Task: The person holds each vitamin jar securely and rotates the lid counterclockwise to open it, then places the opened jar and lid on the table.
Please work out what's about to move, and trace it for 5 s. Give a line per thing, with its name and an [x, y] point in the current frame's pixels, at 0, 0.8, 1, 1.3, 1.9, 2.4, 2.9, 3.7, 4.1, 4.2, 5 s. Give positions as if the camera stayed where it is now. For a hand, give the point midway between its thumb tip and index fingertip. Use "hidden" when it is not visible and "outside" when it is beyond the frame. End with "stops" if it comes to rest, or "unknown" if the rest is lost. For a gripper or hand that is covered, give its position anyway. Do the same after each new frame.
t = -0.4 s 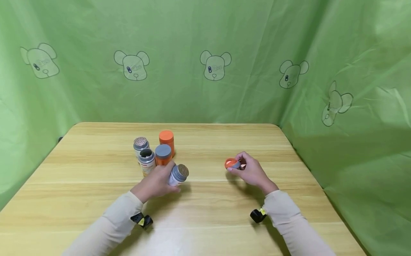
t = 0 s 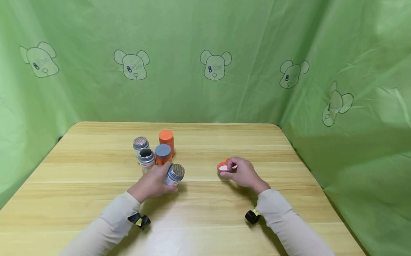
grey jar with white label: [174, 176] [172, 178] [171, 179] [167, 177] [160, 173] [156, 171] [152, 167] stops
grey lid with orange interior: [224, 168] [215, 168] [215, 168] [216, 166] stops
small orange jar: [164, 159] [164, 159] [164, 159] [164, 159] [164, 159] [164, 159] [163, 159] [184, 163] [198, 173] [200, 178] [191, 177]
grey lid with orange interior: [163, 151] [163, 151] [163, 151] [163, 151] [163, 151] [163, 151] [162, 148] [185, 149] [201, 160] [202, 164] [199, 169]
left hand: [186, 178] [187, 171] [187, 171] [183, 168] [174, 166] [167, 163] [168, 161] [178, 163] [188, 167] [194, 170] [207, 176]
right hand: [235, 172] [227, 174] [227, 173] [227, 171] [203, 160] [178, 155] [170, 154] [193, 152] [207, 162] [208, 165] [205, 165]

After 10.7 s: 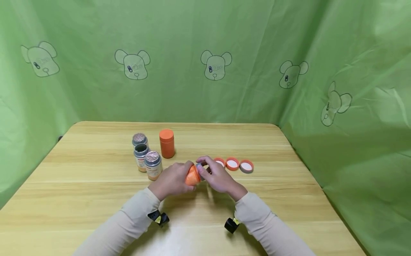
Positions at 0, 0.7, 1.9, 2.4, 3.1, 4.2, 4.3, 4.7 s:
grey lid with orange interior: [200, 169] [201, 170] [203, 170] [203, 170] [204, 171] [218, 167] [220, 167] [230, 167]
right hand: [206, 163] [207, 165] [208, 165] [208, 166] [208, 167] [222, 166] [223, 166] [233, 166]

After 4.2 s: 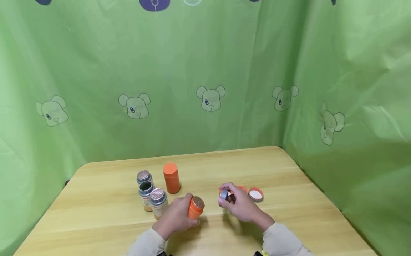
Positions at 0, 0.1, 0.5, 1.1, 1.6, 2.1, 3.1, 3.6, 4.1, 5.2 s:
small orange jar: [195, 209] [195, 208] [191, 206] [190, 202] [187, 199] [184, 202] [179, 196] [173, 195] stops
grey lid with orange interior: [223, 196] [225, 196] [236, 194] [251, 190] [261, 187] [267, 188] [267, 191] stops
large orange jar: [172, 183] [172, 183] [172, 183] [172, 183] [172, 183] [172, 183] [172, 183] [172, 183] [172, 183] [185, 185]
orange lid: [170, 169] [170, 169] [170, 169] [170, 169] [170, 169] [170, 169] [170, 169] [170, 169] [170, 169] [183, 172]
left hand: [208, 210] [206, 210] [204, 207] [202, 200] [199, 196] [195, 194] [194, 188] [206, 199] [203, 214] [197, 212]
right hand: [228, 193] [229, 194] [239, 193] [261, 190] [271, 191] [274, 192] [261, 180] [215, 176] [187, 172] [191, 171]

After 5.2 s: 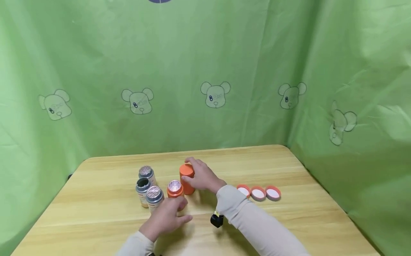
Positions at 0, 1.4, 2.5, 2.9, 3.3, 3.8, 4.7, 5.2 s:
large orange jar: [187, 183] [205, 200] [206, 203] [205, 202] [204, 202] [205, 204] stops
orange lid: [186, 170] [211, 185] [214, 191] [214, 191] [214, 191] [213, 193] stops
left hand: [199, 210] [219, 196] [219, 201] [217, 200] [219, 201] [218, 203] [217, 205] [216, 205]
right hand: [193, 168] [216, 184] [219, 190] [217, 190] [217, 190] [218, 187] [218, 191] [216, 192]

